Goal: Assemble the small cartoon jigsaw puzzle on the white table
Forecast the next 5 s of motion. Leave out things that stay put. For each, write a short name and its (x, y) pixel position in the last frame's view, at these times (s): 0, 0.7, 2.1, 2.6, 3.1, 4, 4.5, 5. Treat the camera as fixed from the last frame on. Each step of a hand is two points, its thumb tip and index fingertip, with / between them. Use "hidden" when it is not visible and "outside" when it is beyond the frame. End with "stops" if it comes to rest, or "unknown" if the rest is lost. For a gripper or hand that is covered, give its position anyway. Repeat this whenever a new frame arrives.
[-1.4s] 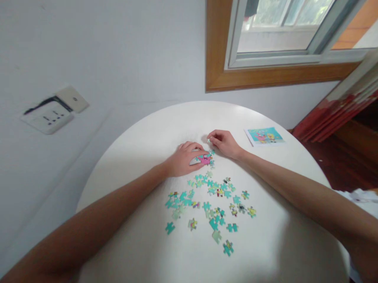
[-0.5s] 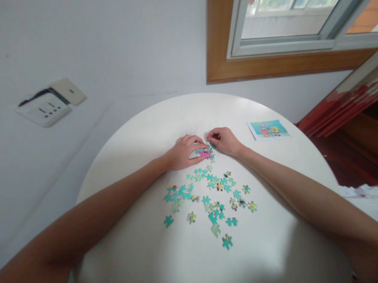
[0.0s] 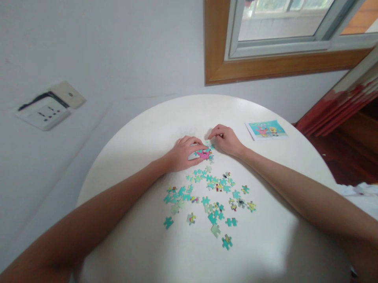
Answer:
right hand: (218, 138)/(208, 140) (215, 140)/(206, 144) (217, 139)/(208, 141) (217, 139)/(208, 141) (217, 138)/(209, 140) (217, 138)/(209, 139) (211, 183)/(213, 187) (210, 183)/(209, 190)

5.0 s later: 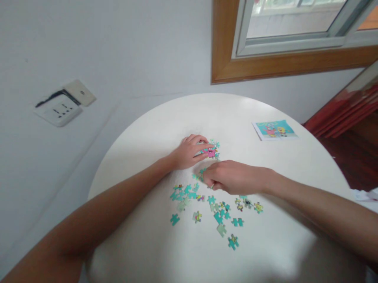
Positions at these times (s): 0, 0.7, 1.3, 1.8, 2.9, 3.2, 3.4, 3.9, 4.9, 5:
turquoise puzzle piece: (210, 186) (216, 140) stops
left hand: (209, 156)/(214, 148) (209, 156)/(216, 147) (209, 156)/(214, 148) (209, 155)/(214, 148) (210, 155)/(214, 146) (210, 156)/(214, 146) (210, 156)/(214, 146) (210, 159)/(210, 143) (207, 148)/(208, 142) (207, 148)/(208, 142)
right hand: (217, 182)/(215, 188) (218, 138)/(216, 140) (222, 136)/(216, 138) (224, 139)/(215, 141) (226, 137)/(217, 138) stops

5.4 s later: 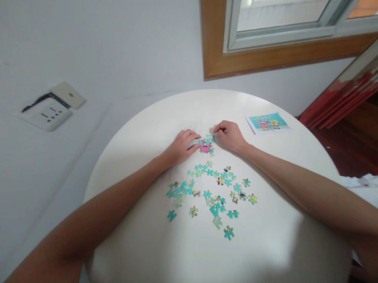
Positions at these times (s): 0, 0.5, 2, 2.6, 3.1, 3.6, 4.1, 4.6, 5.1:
left hand: (200, 145)/(202, 139) (200, 146)/(202, 140) (202, 153)/(207, 155) stops

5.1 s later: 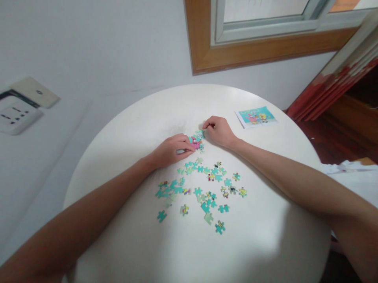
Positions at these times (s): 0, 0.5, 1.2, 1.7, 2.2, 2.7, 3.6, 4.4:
right hand: (210, 128)/(203, 130) (210, 128)/(203, 130) (210, 128)/(203, 130) (210, 128)/(203, 130) (210, 128)/(203, 130) (210, 128)/(203, 130) (210, 128)/(203, 130) (216, 169)/(220, 160)

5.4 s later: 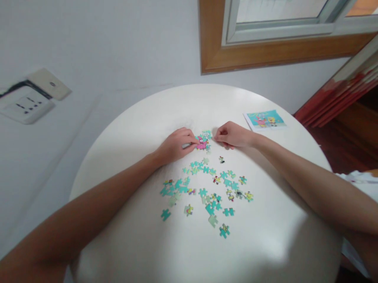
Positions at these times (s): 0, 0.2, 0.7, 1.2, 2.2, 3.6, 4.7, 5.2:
right hand: (214, 140)/(221, 145) (213, 130)/(219, 136) (214, 127)/(217, 133) (214, 127)/(217, 134) (213, 129)/(217, 135) (215, 127)/(217, 133) (251, 181)/(241, 181) (249, 185)/(246, 185)

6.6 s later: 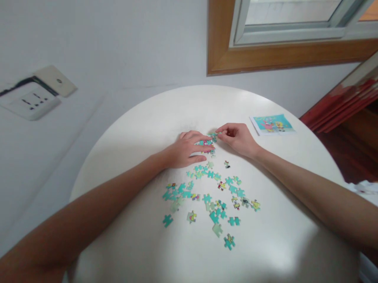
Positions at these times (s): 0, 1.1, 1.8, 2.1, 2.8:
right hand: (217, 135)/(216, 134) (215, 141)/(211, 144) (225, 141)/(216, 145) stops

